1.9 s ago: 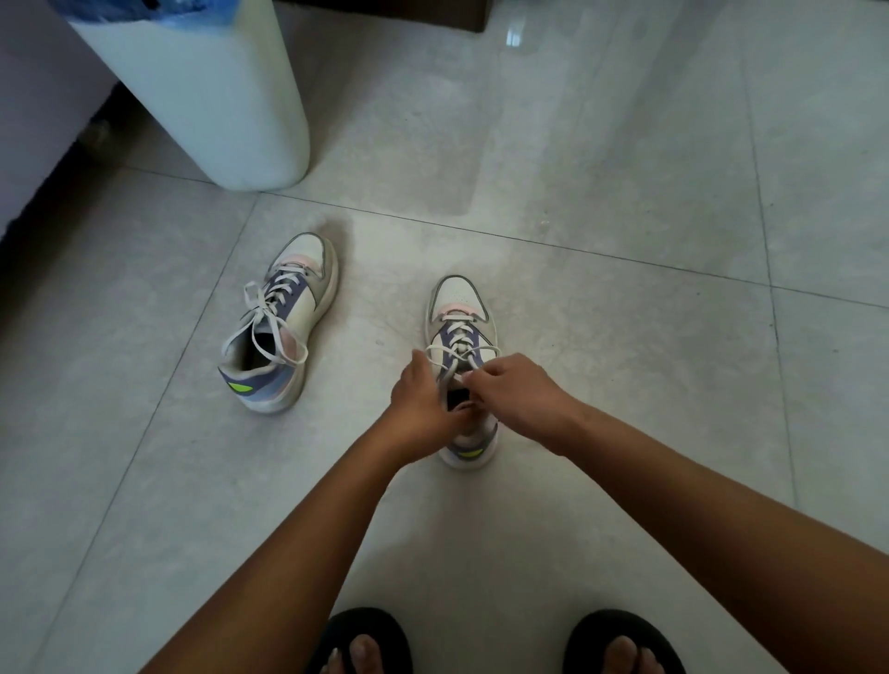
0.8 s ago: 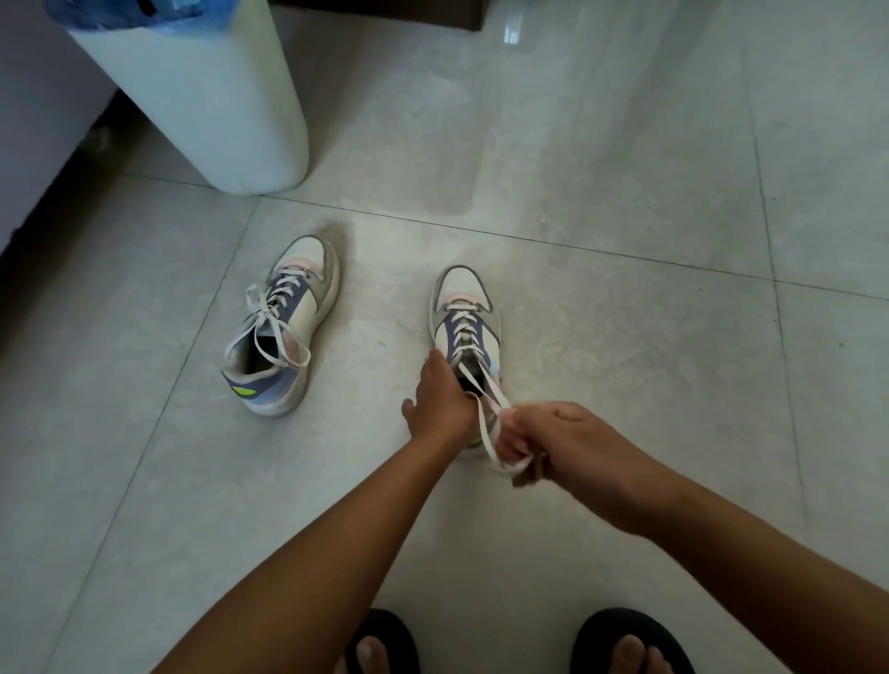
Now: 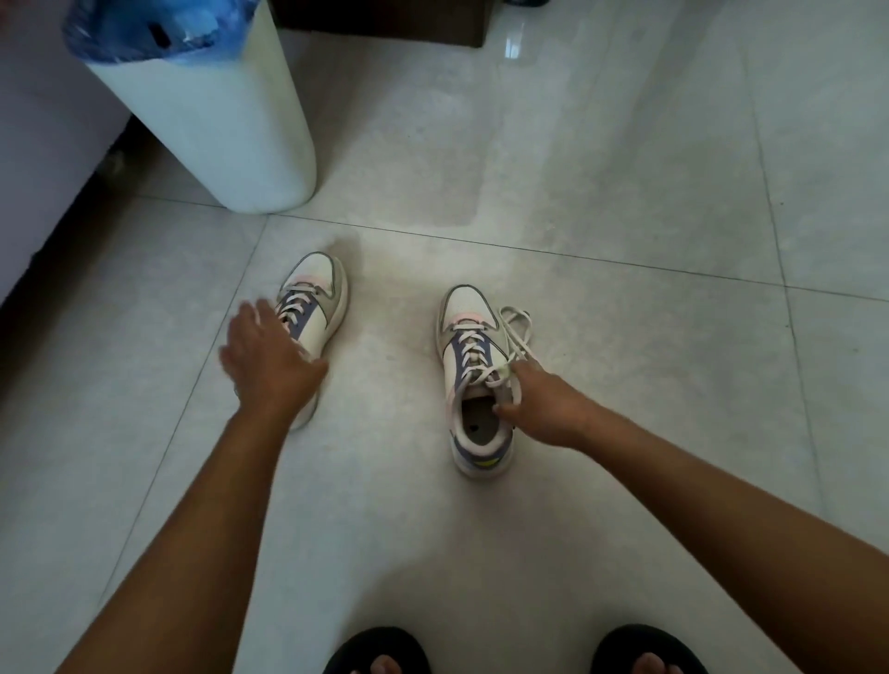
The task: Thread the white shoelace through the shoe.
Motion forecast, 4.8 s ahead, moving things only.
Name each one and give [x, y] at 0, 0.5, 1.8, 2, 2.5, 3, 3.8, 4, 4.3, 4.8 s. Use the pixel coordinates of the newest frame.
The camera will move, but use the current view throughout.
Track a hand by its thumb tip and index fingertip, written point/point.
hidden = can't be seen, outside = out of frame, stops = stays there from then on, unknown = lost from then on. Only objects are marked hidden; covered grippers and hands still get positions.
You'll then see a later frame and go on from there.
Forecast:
white and purple sneaker with white laces: [475, 378] [471, 384] [469, 379] [472, 380] [487, 386] [494, 390] [497, 398] stops
white and purple sneaker with white laces: [296, 336] [334, 358] stops
left hand: [321, 360]/[262, 309] [409, 376]/[375, 324] [473, 331]/[479, 332] [439, 370]/[428, 388] [466, 365]/[485, 347] [495, 369]/[497, 382] [382, 286]/[379, 305] [477, 359]/[483, 399] [459, 366]/[480, 380] [451, 357]/[465, 376]
right hand: [496, 398]/[497, 362] [476, 390]/[486, 361] [471, 338]/[465, 362] [471, 355]/[465, 356] [483, 358]/[488, 359] [495, 372]/[502, 366] [497, 380]/[499, 377] [495, 384]/[499, 379] [524, 379]/[519, 380] [527, 346]/[526, 364]

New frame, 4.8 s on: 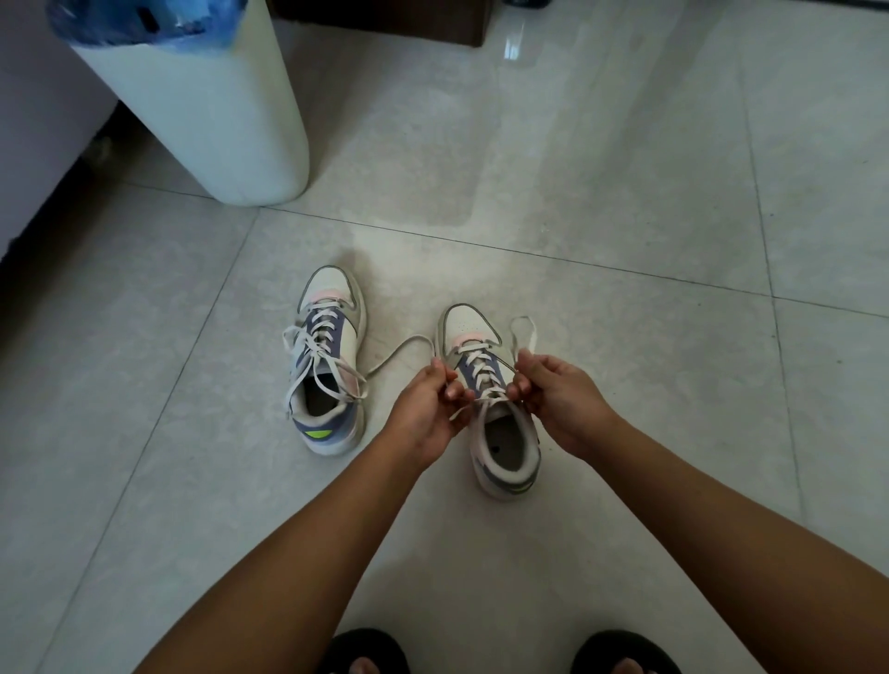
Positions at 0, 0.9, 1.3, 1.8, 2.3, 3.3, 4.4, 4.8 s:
left hand: [439, 359]/[453, 377] [441, 414]/[449, 403] [487, 371]/[501, 352] [456, 374]/[463, 360] [430, 371]/[420, 372] [418, 329]/[406, 324] [468, 364]/[491, 348] [480, 362]/[494, 358]
right hand: [516, 349]/[514, 368] [486, 393]/[484, 385] [500, 371]/[505, 368] [512, 386]/[517, 394] [522, 359]/[519, 380] [502, 356]/[509, 377] [489, 399]/[495, 380] [488, 365]/[497, 359]

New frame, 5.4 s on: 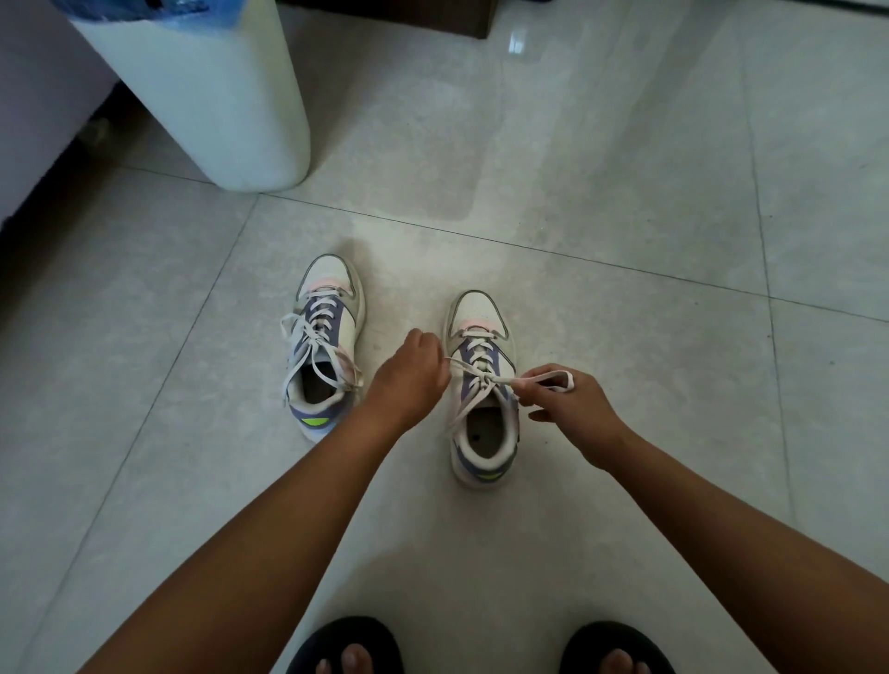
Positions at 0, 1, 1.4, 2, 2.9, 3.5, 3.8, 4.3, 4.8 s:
white and purple sneaker with white laces: [325, 347] [325, 347] [325, 347] [418, 400] [427, 400] [429, 395] stops
left hand: [442, 358]/[434, 359] [404, 373]/[410, 365] [388, 351]/[374, 314] [416, 432]/[412, 390] [415, 363]/[420, 344] [420, 358]/[411, 369] [413, 362]/[415, 355] [414, 354]/[414, 363] [418, 372]/[412, 366]
right hand: [512, 384]/[517, 390] [543, 385]/[540, 398] [540, 382]/[556, 344] [496, 388]/[491, 369] [435, 353]/[433, 355] [430, 358]/[446, 366] [431, 360]/[435, 364] [435, 352]/[442, 364] [433, 367]/[440, 378]

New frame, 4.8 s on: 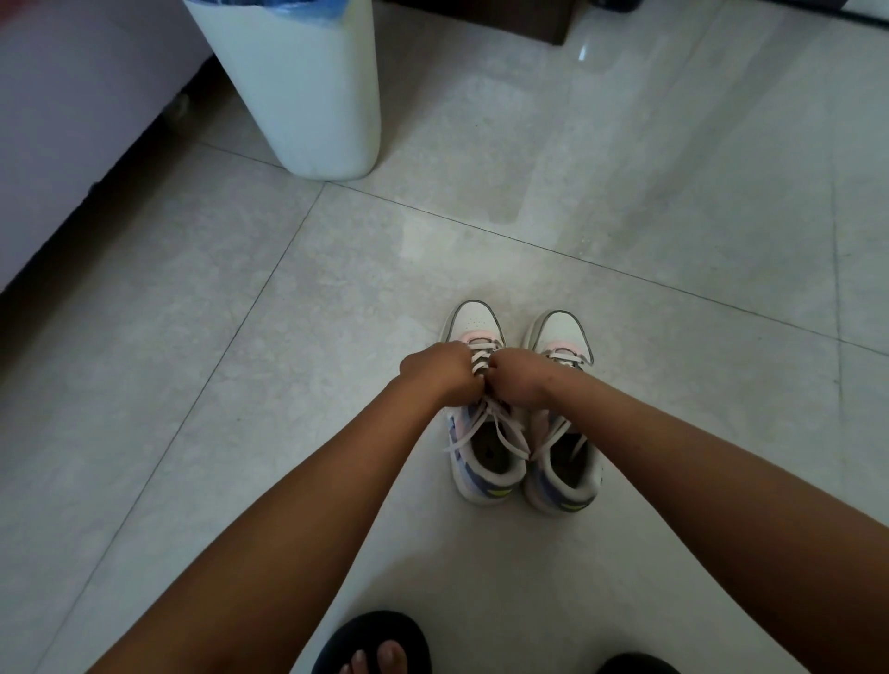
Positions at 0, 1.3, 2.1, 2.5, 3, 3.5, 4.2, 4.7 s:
left hand: [472, 376]/[464, 369] [477, 373]/[464, 389] [472, 394]/[464, 394] [471, 399]/[476, 390] [480, 388]/[474, 385] [481, 381]/[472, 383] [485, 413]/[467, 386] [456, 403]/[450, 392]
right hand: [489, 373]/[492, 384] [482, 381]/[500, 395] [484, 382]/[492, 402] [496, 395]/[492, 379] [493, 390]/[495, 380] [489, 385]/[498, 390] [493, 403]/[502, 389] [503, 400]/[510, 377]

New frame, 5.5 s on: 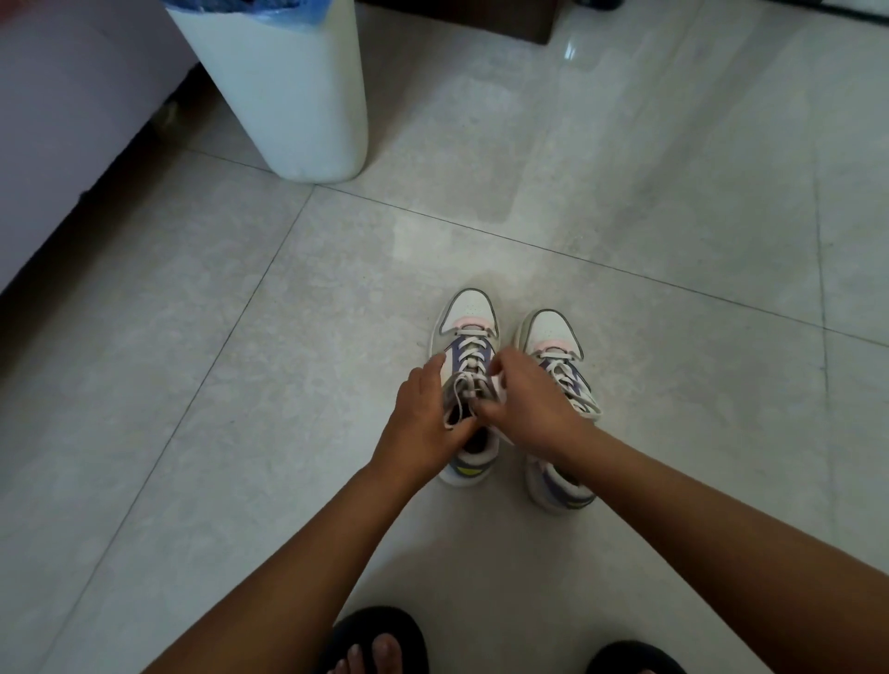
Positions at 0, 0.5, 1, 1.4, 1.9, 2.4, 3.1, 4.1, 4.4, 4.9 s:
white and purple sneaker with white laces: [557, 406] [557, 406] [557, 406] [557, 406] [540, 418] stops
white and purple sneaker with white laces: [467, 386] [467, 387] [466, 389] [467, 388] [436, 349] stops
left hand: [477, 412]/[447, 354] [468, 419]/[484, 412] [456, 418]/[464, 408] [502, 477]/[485, 442] [523, 408]/[521, 377] [544, 428]/[539, 403] [540, 368]/[535, 366] [532, 364]/[529, 365] [538, 374]/[528, 384] [537, 377]/[521, 372]
right hand: [471, 387]/[481, 370] [477, 426]/[465, 424] [467, 432]/[467, 431] [583, 405]/[574, 383] [541, 426]/[555, 374] [557, 434]/[560, 420] [552, 373]/[554, 370] [563, 405]/[560, 388] [564, 423]/[560, 403] [545, 385]/[547, 407]

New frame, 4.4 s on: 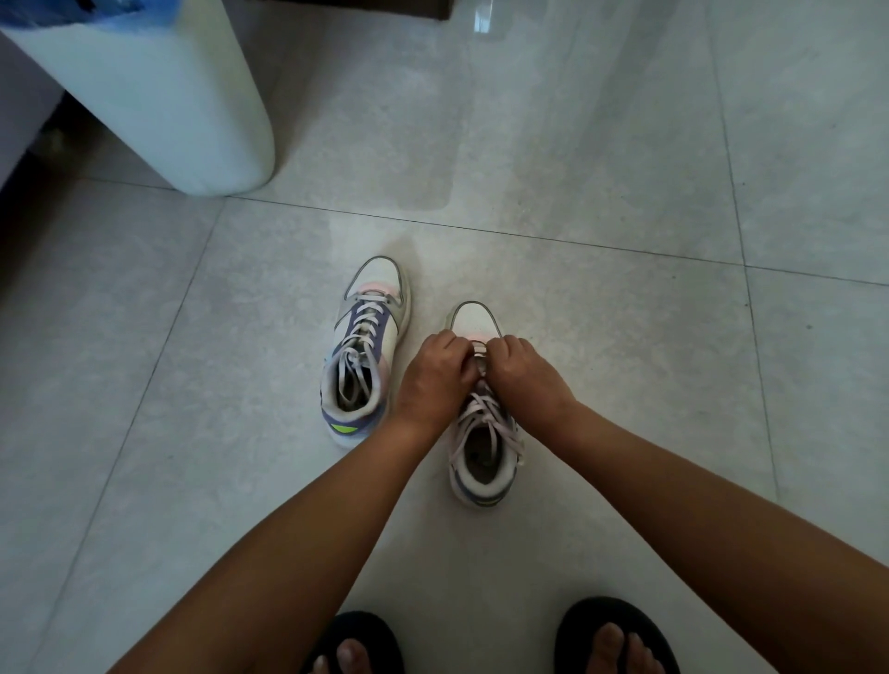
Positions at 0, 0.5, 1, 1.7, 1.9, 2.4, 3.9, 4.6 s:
white and purple sneaker with white laces: [481, 400] [478, 402] [480, 410] [478, 410] [480, 410] [478, 409] [479, 422] [474, 420]
left hand: [468, 357]/[462, 368] [472, 359]/[458, 357] [464, 376]/[461, 366] [470, 383]/[466, 386] [465, 373]/[459, 371] [475, 378]/[467, 371] [465, 401]/[460, 407] [450, 395]/[449, 411]
right hand: [506, 400]/[498, 382] [480, 366]/[487, 387] [481, 376]/[490, 396] [476, 384]/[491, 389] [478, 380]/[486, 376] [482, 377]/[486, 383] [491, 401]/[498, 419] [538, 397]/[549, 420]

